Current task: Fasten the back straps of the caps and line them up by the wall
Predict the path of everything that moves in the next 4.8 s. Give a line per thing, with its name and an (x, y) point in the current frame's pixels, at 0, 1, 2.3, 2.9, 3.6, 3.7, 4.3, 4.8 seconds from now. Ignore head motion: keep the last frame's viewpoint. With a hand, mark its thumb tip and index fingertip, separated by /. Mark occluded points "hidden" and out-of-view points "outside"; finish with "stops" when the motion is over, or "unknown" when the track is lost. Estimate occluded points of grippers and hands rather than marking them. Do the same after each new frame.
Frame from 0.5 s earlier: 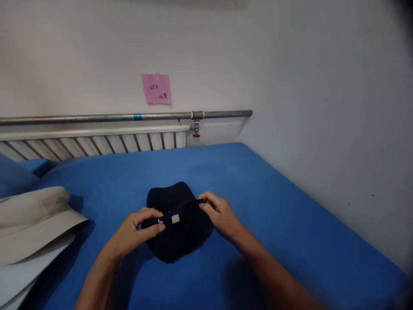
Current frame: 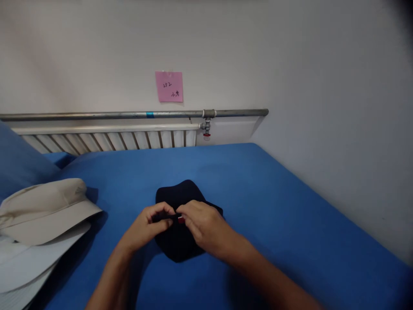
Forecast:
left hand: (172, 220)/(174, 218) (176, 220)/(181, 211) (177, 218)/(176, 217) (177, 220)/(176, 219) (178, 219)/(178, 218) stops
right hand: (186, 218)/(174, 217) (193, 205)/(191, 209) (187, 219)/(187, 223) (189, 225)/(188, 227) (189, 224)/(189, 226) (188, 225)/(189, 226) (187, 221)/(188, 222) (186, 220)/(186, 221)

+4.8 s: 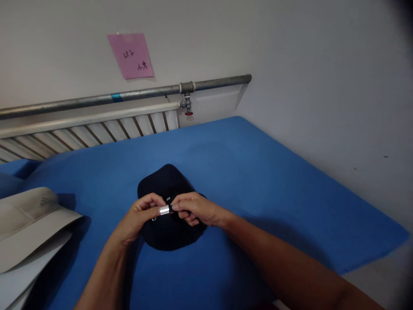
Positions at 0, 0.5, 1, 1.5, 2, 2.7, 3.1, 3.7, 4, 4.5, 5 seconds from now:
left hand: (164, 208)/(163, 206) (165, 208)/(164, 209) (169, 210)/(169, 201) (167, 209)/(170, 201) (167, 207)/(169, 199) (168, 208)/(170, 199) (167, 208)/(169, 199) (166, 208)/(168, 200) (169, 209)/(171, 202) (169, 210)/(171, 202) (170, 212)/(171, 205)
right hand: (172, 209)/(174, 210) (170, 210)/(176, 211) (172, 206)/(176, 210) (175, 204)/(175, 207) (175, 202)/(177, 204) (175, 203)/(176, 204) (175, 201)/(177, 203) (176, 201)/(176, 198) (175, 204)/(176, 199) (175, 207)/(175, 201) (176, 209)/(174, 201)

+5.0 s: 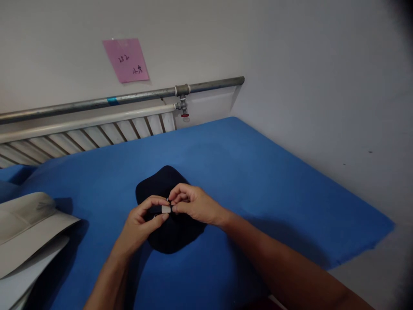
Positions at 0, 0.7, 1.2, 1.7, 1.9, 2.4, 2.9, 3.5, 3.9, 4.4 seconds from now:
left hand: (167, 212)/(168, 205) (168, 215)/(168, 207) (146, 222)/(150, 207) (150, 222)/(154, 205) (151, 221)/(156, 207) (157, 217)/(152, 216) (156, 216)/(151, 216) (155, 214)/(148, 222) stops
right hand: (172, 209)/(171, 201) (175, 212)/(171, 203) (175, 206)/(173, 201) (166, 213)/(167, 213) (165, 217)/(167, 215) (166, 217)/(168, 213) (173, 221)/(165, 215) (169, 219)/(165, 218) (168, 217)/(161, 216) (166, 218)/(166, 220)

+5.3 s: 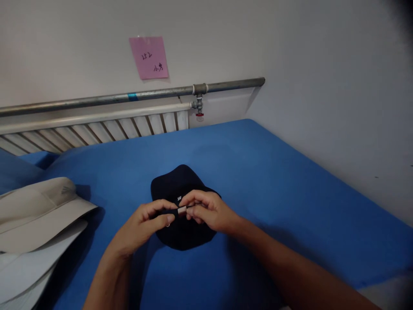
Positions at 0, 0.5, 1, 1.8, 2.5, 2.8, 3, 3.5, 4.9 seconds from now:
left hand: (175, 215)/(179, 213) (179, 210)/(182, 210) (180, 210)/(180, 212) (173, 206)/(169, 209) (175, 209)/(164, 217) (175, 210)/(165, 218) (175, 214)/(165, 220) (171, 211)/(167, 217) (175, 202)/(175, 195)
right hand: (189, 211)/(181, 207) (187, 206)/(185, 206) (194, 203)/(187, 202) (185, 214)/(182, 204) (186, 214)/(182, 203) (185, 212)/(181, 209) (183, 212)/(184, 215) (186, 208)/(184, 205) (187, 208)/(189, 215)

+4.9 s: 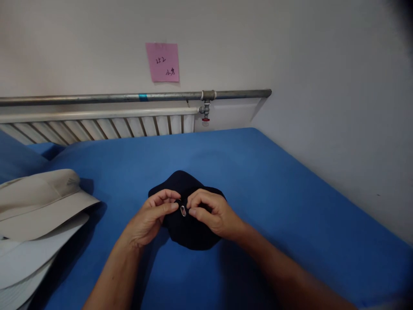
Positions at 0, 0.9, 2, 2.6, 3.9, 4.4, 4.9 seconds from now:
left hand: (180, 203)/(180, 196) (187, 210)/(184, 199) (189, 206)/(185, 198) (185, 204)/(180, 197) (186, 210)/(190, 210) (196, 224)/(191, 227) (196, 223)/(190, 230)
right hand: (191, 210)/(194, 216) (193, 210)/(196, 214) (197, 206)/(198, 211) (196, 209)/(190, 195) (203, 207)/(197, 212) (196, 219)/(197, 219) (195, 220)/(196, 223)

